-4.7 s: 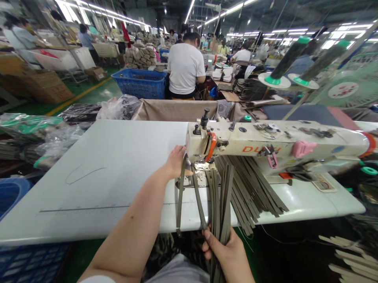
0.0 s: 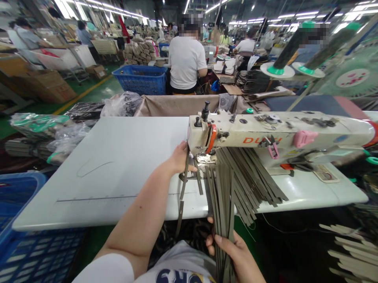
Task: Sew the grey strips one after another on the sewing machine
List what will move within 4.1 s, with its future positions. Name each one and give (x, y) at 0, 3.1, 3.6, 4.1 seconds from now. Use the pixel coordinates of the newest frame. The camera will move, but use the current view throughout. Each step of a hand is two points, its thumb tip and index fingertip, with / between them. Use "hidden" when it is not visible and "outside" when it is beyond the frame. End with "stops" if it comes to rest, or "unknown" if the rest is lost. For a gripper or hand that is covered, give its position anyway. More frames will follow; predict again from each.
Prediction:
bundle of grey strips: (223, 216) (221, 208) (227, 210) (226, 214)
grey strip: hidden (201, 189) (200, 186) (197, 171)
right hand: (215, 232)/(211, 223) (207, 213)/(211, 219) (215, 219)/(216, 225) (215, 222)/(215, 219)

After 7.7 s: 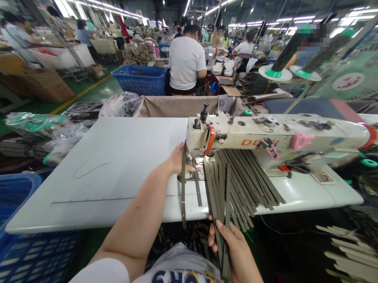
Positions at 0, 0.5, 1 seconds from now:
right hand: (215, 217)/(211, 218) (213, 221)/(212, 227) (211, 223)/(213, 232)

